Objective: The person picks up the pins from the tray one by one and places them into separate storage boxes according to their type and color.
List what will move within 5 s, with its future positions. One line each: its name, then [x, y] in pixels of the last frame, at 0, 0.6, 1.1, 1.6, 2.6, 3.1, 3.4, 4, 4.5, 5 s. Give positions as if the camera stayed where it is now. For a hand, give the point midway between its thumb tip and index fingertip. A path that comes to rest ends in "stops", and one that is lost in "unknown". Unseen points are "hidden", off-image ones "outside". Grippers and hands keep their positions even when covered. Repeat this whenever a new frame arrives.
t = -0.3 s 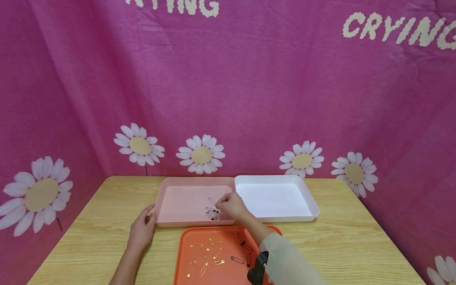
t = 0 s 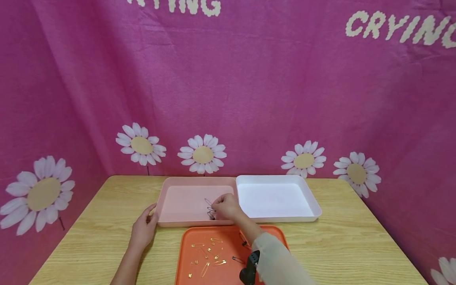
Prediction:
right hand: [216, 204] [217, 207] [219, 207] [218, 202] [226, 207] [236, 220] [243, 230] [255, 250] [255, 252] [255, 255]

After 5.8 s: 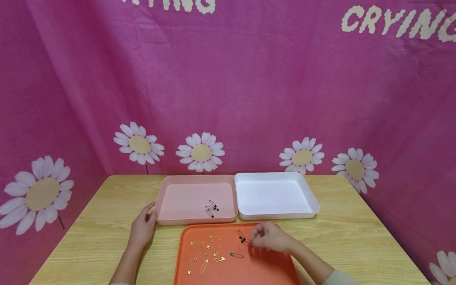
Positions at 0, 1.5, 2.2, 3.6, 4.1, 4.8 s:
black safety pin: [247, 241] [222, 208] [213, 197] [209, 201] [208, 203] [209, 207]
right hand: [254, 238] [229, 209] [220, 199] [213, 202] [215, 204] [213, 199]

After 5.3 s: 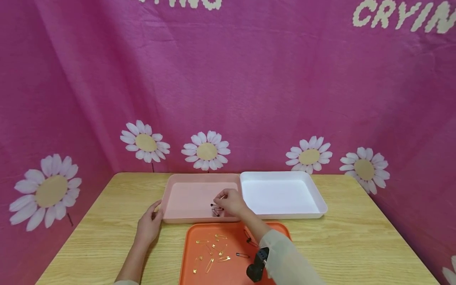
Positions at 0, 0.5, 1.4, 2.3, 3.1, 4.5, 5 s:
black safety pin: [252, 243] [252, 243] [252, 243] [252, 243] [252, 244] [243, 229] [239, 216]
right hand: [219, 198] [225, 201] [233, 208] [250, 228] [258, 242] [249, 230] [245, 218]

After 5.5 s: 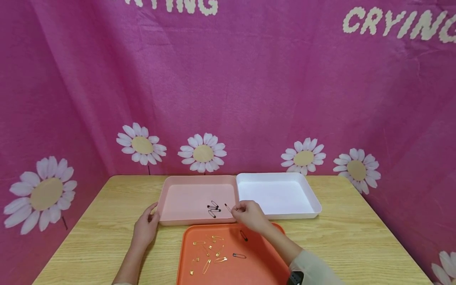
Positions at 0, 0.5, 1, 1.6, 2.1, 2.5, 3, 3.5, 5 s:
black safety pin: [229, 208] [222, 201] [217, 199] [215, 200] [213, 200] stops
right hand: [235, 209] [229, 203] [224, 201] [222, 202] [219, 202] [218, 203] [220, 205] [219, 203] [230, 214]

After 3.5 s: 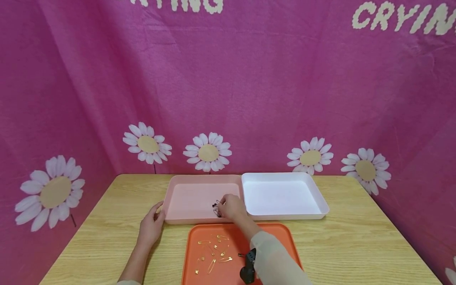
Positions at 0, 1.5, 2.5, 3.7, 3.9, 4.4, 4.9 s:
black safety pin: [249, 236] [249, 236] [249, 234] [250, 230] [249, 228] [250, 220] [246, 212]
right hand: [224, 203] [235, 213] [252, 236] [255, 229] [255, 227] [255, 221] [252, 214]

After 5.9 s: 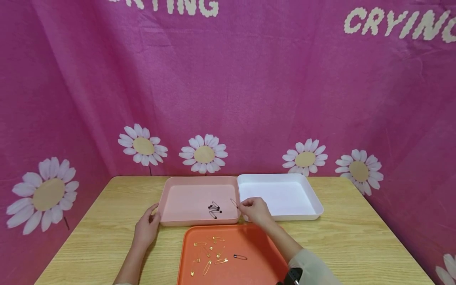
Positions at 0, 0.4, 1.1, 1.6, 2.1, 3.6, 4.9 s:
black safety pin: [234, 203] [229, 200] [220, 198] [217, 200] [211, 203] [214, 208] [214, 208]
right hand: [241, 204] [236, 202] [228, 199] [225, 200] [219, 203] [223, 206] [244, 250]

